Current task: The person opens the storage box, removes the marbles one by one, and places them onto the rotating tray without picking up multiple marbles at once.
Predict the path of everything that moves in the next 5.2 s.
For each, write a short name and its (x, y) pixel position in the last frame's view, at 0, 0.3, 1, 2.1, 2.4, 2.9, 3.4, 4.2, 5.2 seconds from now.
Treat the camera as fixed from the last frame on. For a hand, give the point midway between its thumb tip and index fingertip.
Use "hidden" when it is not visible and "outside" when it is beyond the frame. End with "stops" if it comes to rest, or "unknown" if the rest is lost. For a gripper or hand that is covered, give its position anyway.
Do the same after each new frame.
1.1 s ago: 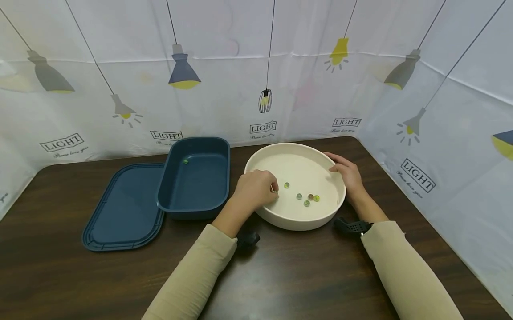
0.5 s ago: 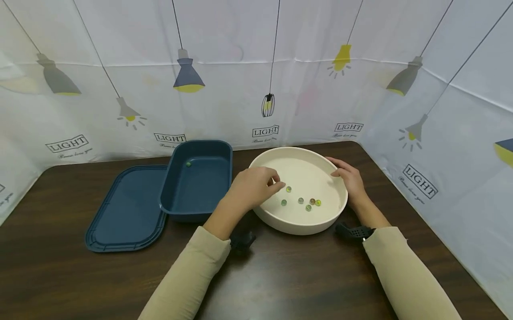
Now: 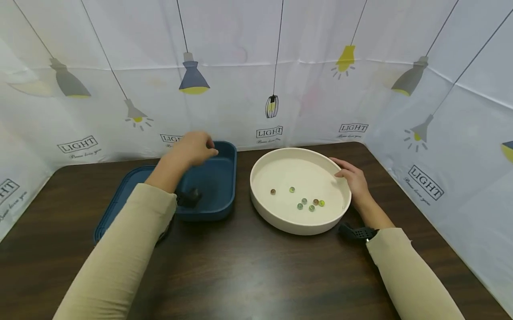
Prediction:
brown glass marble: hidden hidden hidden hidden hidden (272, 170) (286, 188) (331, 190) (331, 190)
left hand: (223, 151) (211, 175) (206, 208) (232, 197) (239, 172) (279, 171) (291, 190) (291, 192) (226, 205)

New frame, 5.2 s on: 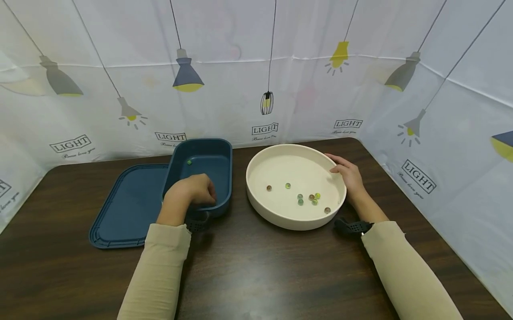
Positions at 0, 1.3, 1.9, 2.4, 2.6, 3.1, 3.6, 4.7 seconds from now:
yellow-green glass marble: hidden (264, 176) (282, 186) (283, 191) (282, 189) (307, 193) stops
left hand: (222, 202) (271, 178) (289, 187) (288, 191) (289, 188) (215, 143) (203, 154) (220, 163)

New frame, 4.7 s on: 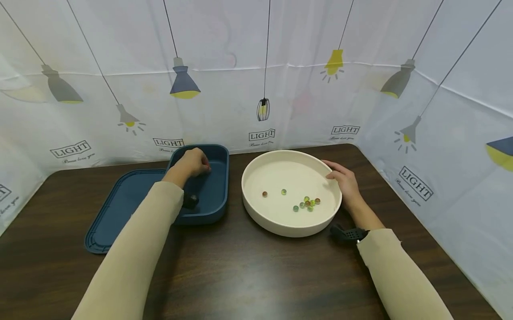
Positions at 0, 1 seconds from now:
left hand: (217, 168) (278, 167)

